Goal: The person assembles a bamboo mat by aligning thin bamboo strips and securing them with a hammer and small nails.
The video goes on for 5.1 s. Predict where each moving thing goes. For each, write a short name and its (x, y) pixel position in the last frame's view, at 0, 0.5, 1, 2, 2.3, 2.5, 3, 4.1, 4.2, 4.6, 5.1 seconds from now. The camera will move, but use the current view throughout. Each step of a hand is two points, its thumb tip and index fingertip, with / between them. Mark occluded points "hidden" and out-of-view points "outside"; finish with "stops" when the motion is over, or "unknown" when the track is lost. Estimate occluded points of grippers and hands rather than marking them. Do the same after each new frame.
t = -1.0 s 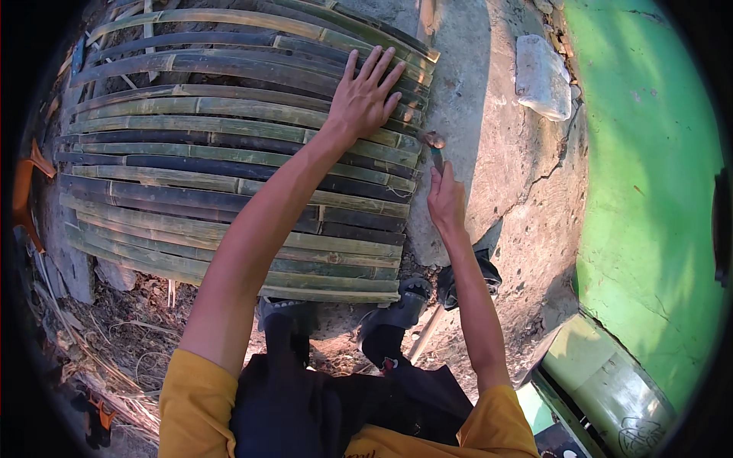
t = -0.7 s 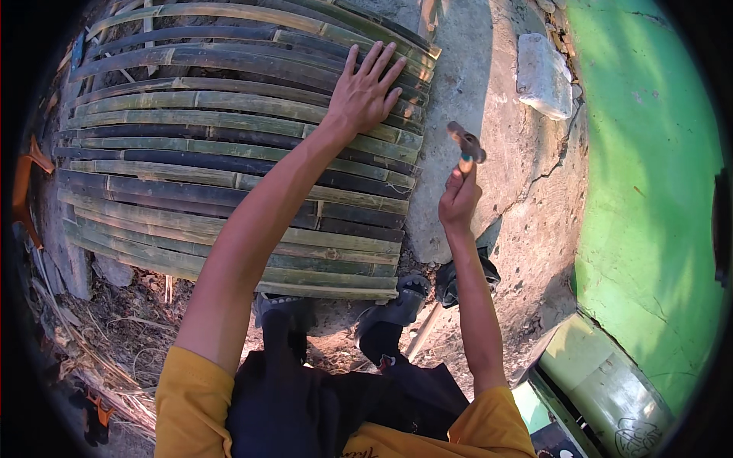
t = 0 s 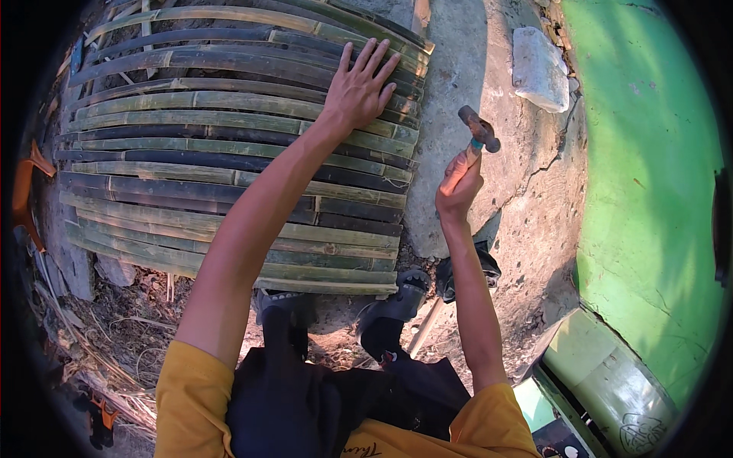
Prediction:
hammer with teal handle: (474, 148) (440, 134) (444, 141) (471, 348) (467, 342) (465, 338) (459, 327) (420, 245) (434, 245) (452, 244) (443, 244)
bamboo strip mat: (238, 149) (238, 149) (238, 149) (238, 149) (238, 149) (238, 149) (238, 149) (240, 122) (248, 124) (242, 121) (253, 110)
right hand: (447, 150)/(446, 152) (435, 149)/(436, 153) (440, 148)/(441, 159) (468, 354)/(469, 355) (396, 271)/(383, 262) (398, 273)/(384, 265) (449, 326)/(447, 329) (401, 255)/(411, 250) (410, 252)/(422, 247) (429, 249)/(442, 241) (422, 248)/(433, 245)

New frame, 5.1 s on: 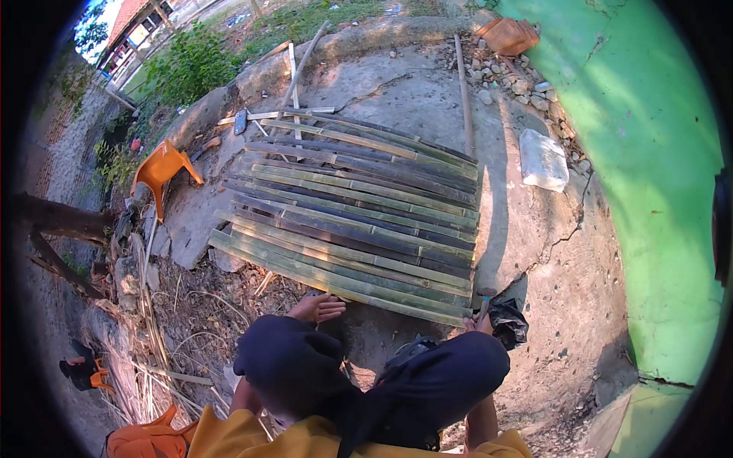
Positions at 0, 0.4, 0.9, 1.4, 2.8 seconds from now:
hammer with teal handle: (482, 313) (502, 332) (511, 309) (528, 312) (320, 296)
bamboo strip mat: (355, 218) (355, 218) (355, 218) (355, 216) (378, 203)
left hand: (324, 290)/(333, 295) (248, 267)/(248, 273) (245, 250)/(247, 256) (254, 258)/(254, 261) (285, 264)/(283, 260)
right hand: (464, 316)/(474, 314) (492, 330)/(500, 329) (497, 314)/(511, 311) (515, 311)/(527, 308) (336, 300)/(327, 295)

